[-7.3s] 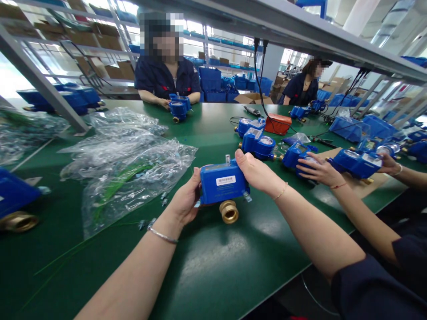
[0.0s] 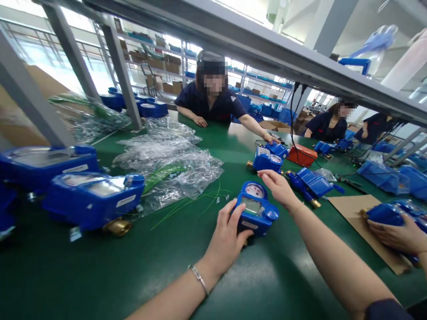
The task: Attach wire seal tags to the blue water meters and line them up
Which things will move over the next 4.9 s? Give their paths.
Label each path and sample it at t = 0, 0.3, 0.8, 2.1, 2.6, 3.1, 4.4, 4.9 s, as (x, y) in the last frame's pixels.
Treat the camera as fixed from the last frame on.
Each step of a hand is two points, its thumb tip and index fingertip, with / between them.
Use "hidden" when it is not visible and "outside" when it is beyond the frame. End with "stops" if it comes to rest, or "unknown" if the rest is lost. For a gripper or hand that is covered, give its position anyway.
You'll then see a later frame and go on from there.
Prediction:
blue water meter: (255, 210) (254, 220) (250, 213) (258, 200) stops
green wire seal tag: hidden hidden (193, 180) (285, 231) (286, 230) (287, 231) hidden hidden
left hand: (247, 229)/(245, 206) (243, 234)/(250, 213) (235, 234)/(241, 213) (273, 236)/(271, 236) stops
right hand: (261, 176)/(255, 172) (217, 191)/(213, 194) (191, 179)/(195, 182) (291, 230)/(288, 233) stops

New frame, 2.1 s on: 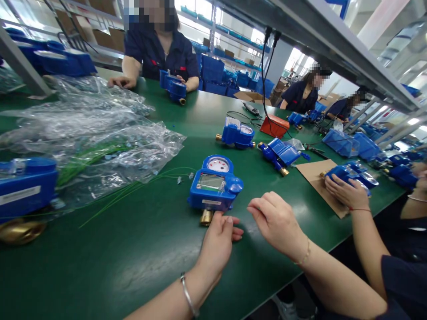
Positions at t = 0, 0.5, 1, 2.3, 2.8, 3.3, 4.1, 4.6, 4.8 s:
green wire seal tag: (248, 210) (249, 208) (249, 209) hidden hidden (254, 216) (246, 227) stops

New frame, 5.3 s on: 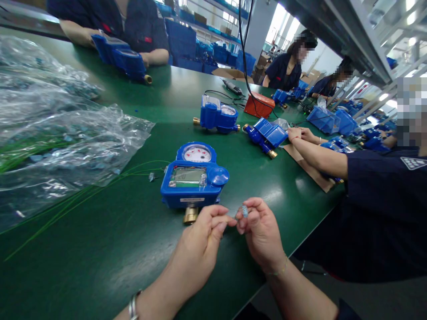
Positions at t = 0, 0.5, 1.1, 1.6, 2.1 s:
green wire seal tag: (244, 212) (242, 218) (242, 217) (241, 217) (239, 221)
left hand: (222, 224)/(229, 216) (225, 231)/(230, 229) stops
right hand: (250, 217)/(246, 207) (247, 227)/(244, 212) (247, 226)/(244, 212) (245, 228)/(243, 212) (235, 237)/(242, 217)

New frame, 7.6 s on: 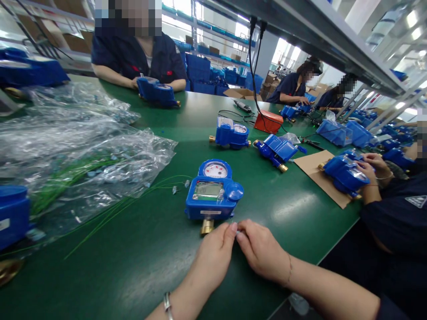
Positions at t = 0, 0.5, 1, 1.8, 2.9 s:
green wire seal tag: (237, 232) (237, 233) (233, 223) stops
right hand: (238, 236)/(235, 241) (237, 228)/(239, 246) (230, 221)/(232, 226) (236, 234)/(238, 243) (233, 218)/(238, 227)

